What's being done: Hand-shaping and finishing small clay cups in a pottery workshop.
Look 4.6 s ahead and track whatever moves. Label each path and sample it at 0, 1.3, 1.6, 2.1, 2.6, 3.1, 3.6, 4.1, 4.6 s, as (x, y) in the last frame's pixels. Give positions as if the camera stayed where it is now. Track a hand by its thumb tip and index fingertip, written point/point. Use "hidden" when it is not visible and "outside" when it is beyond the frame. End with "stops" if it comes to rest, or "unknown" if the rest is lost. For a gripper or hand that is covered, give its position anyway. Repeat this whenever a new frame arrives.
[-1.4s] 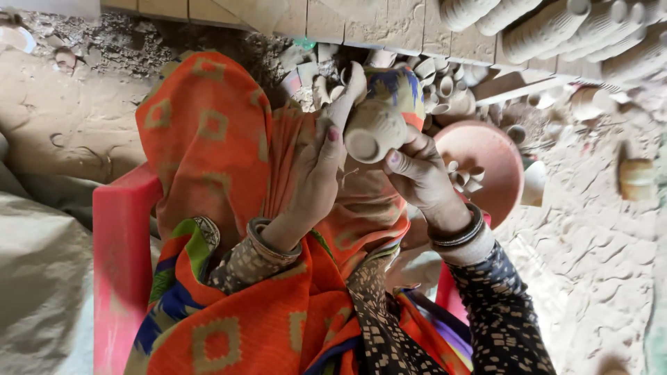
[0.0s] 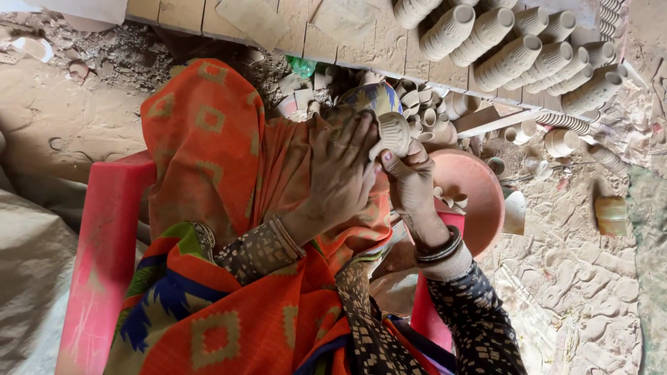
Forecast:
small ribbed clay cup: (391, 135) (382, 144) (377, 145) (377, 143) (385, 143) (372, 152) (379, 138) (384, 142) (376, 143)
worn piece of sandpaper: (349, 121) (353, 117) (346, 122) (344, 131) (355, 146) (341, 132) (344, 127) (350, 130) (342, 130)
left hand: (376, 166)/(373, 127) (373, 164)/(373, 126) (365, 156)/(365, 119) (341, 165)/(345, 127) (371, 188)/(374, 150) (344, 150)/(343, 121) (337, 153)/(347, 135) (376, 179)/(374, 144) (362, 166)/(360, 134)
right hand: (387, 155)/(390, 142) (382, 164)/(382, 144) (377, 163)/(380, 147) (398, 164)/(395, 140) (394, 161)/(393, 151) (389, 163)/(386, 147) (392, 159)/(386, 134) (388, 158)/(384, 152) (377, 164)/(376, 152)

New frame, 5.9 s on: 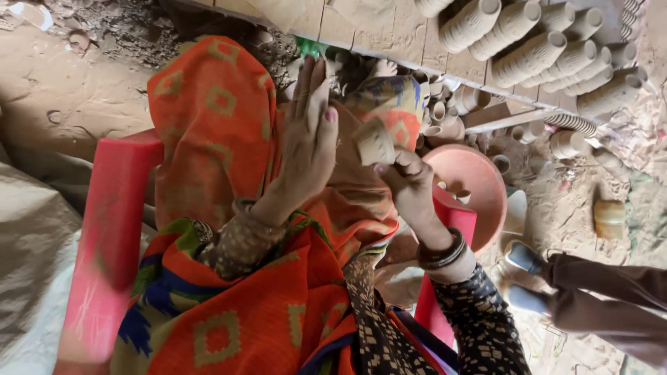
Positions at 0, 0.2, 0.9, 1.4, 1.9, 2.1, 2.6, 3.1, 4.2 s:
small ribbed clay cup: (372, 143) (370, 147) (362, 163) (368, 161) (391, 171) hidden hidden hidden hidden
worn piece of sandpaper: (323, 134) (317, 137) (358, 124) (354, 119) (361, 146) (347, 156) (348, 149) (346, 145) (346, 144)
left hand: (329, 111)/(324, 67) (365, 159)/(372, 115) (338, 121)/(366, 118) (336, 126)/(361, 114) (400, 190)/(409, 142) (407, 206)/(423, 161) (408, 204)/(421, 157) (401, 196)/(414, 151) (403, 200)/(412, 149)
right hand: (377, 168)/(373, 158) (380, 169)/(374, 162) (365, 178)/(397, 135) (355, 186)/(374, 144) (414, 158)/(382, 143) (402, 163)/(386, 140) (379, 177)/(371, 149) (359, 186)/(367, 147) (358, 183)/(370, 142)

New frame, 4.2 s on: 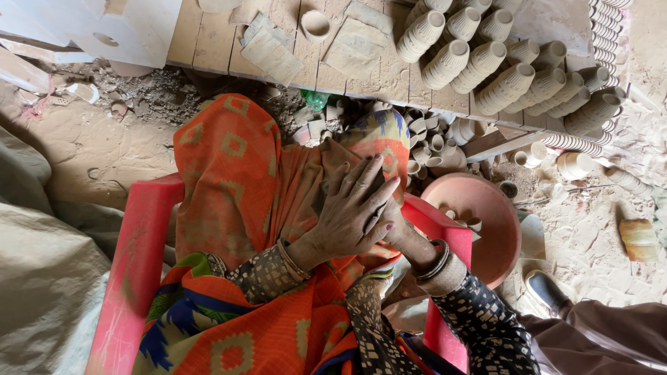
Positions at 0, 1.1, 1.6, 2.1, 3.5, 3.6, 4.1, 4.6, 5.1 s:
worn piece of sandpaper: (336, 177) (339, 164) (337, 166) (335, 175) stops
left hand: (391, 222)/(393, 176) (336, 185)/(325, 194) (373, 200)/(372, 160) (389, 232)/(390, 185) (384, 223)/(387, 182) stops
right hand: (357, 214)/(364, 176) (361, 205)/(356, 199) (386, 175)/(361, 173) (364, 205)/(363, 190) (351, 224)/(349, 177) (352, 222)/(350, 176) (353, 218)/(353, 181) (357, 213)/(354, 175) (354, 213)/(351, 180)

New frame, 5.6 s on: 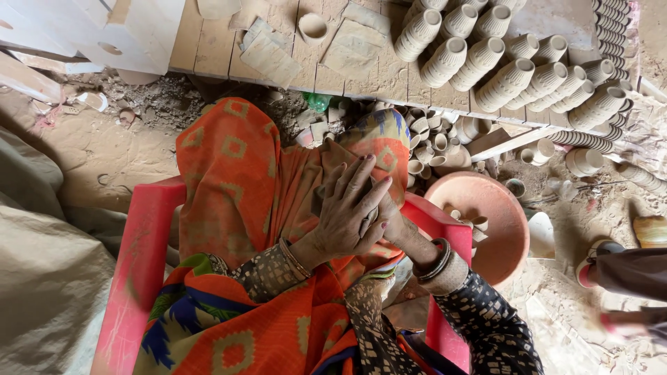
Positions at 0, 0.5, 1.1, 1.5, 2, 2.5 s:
worn piece of sandpaper: (332, 173) (337, 186) (342, 202) (363, 220) (364, 192) hidden
left hand: (383, 218)/(384, 178) (345, 174)/(352, 153) (364, 251)/(383, 251) (373, 174)/(382, 154) (400, 234)/(421, 215) (357, 174)/(369, 161)
right hand: (354, 216)/(355, 177) (344, 199)/(341, 196) (331, 207)/(332, 204) (368, 195)/(366, 187) (363, 193)/(358, 197) (364, 205)/(360, 179)

